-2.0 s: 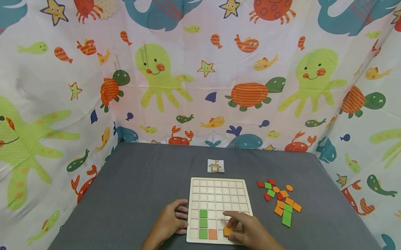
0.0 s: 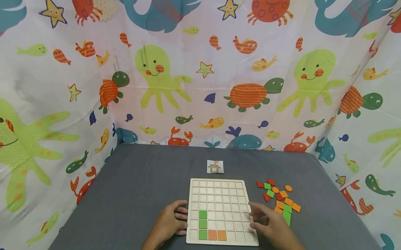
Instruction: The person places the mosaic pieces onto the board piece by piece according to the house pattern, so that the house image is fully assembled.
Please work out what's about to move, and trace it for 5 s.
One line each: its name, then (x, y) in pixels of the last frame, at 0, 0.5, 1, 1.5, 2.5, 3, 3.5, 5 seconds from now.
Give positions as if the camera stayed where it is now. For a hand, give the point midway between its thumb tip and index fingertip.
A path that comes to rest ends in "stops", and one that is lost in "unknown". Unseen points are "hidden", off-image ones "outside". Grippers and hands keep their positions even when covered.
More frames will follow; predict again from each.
green square tile: (288, 222) (288, 222) (288, 222) (285, 222) (272, 219) (253, 217) (241, 217) (229, 216)
right hand: (250, 213) (270, 210) (280, 215) (283, 218) (273, 213) (253, 210) (242, 209) (237, 207)

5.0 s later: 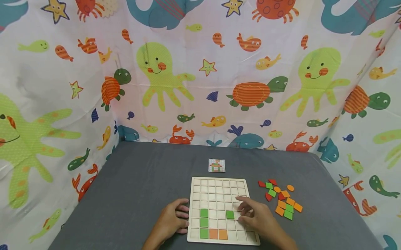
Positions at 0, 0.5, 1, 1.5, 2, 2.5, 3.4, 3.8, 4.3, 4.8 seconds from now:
green square tile: (288, 215) (288, 215) (288, 215) (288, 215) (288, 215) (287, 217) (279, 216) (264, 214) (251, 217) (239, 220)
right hand: (238, 207) (254, 206) (272, 208) (284, 211) (288, 214) (289, 216) (280, 209) (265, 208) (251, 210) (239, 213)

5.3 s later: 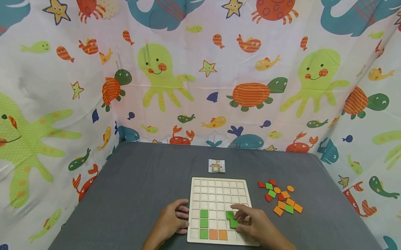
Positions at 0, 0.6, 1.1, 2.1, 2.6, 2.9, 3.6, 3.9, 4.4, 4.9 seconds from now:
green square tile: (289, 208) (289, 208) (289, 208) (289, 208) (289, 208) (289, 210) (289, 215) (281, 216) (262, 217) (250, 222)
right hand: (234, 217) (232, 217) (242, 212) (280, 203) (286, 206) (287, 209) (289, 210) (281, 209) (261, 210) (249, 216)

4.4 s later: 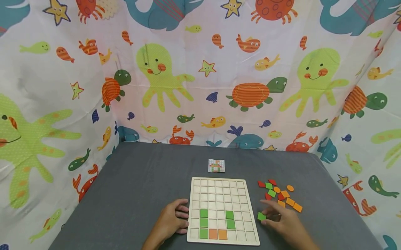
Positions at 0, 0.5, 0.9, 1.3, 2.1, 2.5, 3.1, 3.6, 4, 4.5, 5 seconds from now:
green square tile: (261, 217) (249, 221) (243, 226) (237, 230) (232, 234) stops
right hand: (261, 210) (248, 215) (241, 219) (236, 222) (232, 226) (232, 225) (242, 210) (255, 200) (266, 198) (275, 201) (279, 203)

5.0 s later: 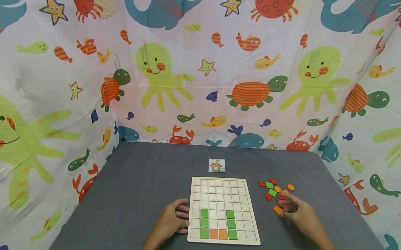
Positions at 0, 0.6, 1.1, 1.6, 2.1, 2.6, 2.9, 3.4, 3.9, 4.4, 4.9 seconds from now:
orange square tile: (278, 210) (275, 210) (270, 208) (255, 207) (242, 205) (227, 204) (220, 204) (211, 205) (206, 204) stops
right hand: (280, 203) (277, 204) (271, 201) (256, 200) (243, 198) (228, 197) (221, 197) (212, 197) (207, 197) (208, 197) (225, 191)

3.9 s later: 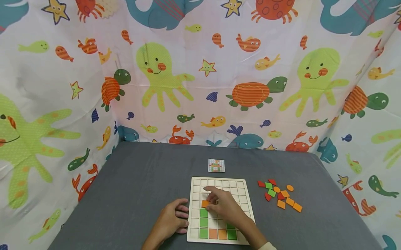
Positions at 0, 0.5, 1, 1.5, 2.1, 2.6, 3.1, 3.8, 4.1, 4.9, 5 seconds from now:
orange square tile: (290, 201) (290, 201) (290, 201) (290, 201) (290, 201) (290, 201) (290, 201) (290, 201) (291, 199) (269, 193) (264, 192)
right hand: (207, 197) (208, 196) (225, 191) (244, 185) (268, 183) (284, 188) (288, 193) (291, 195) (293, 191) (270, 185) (266, 185)

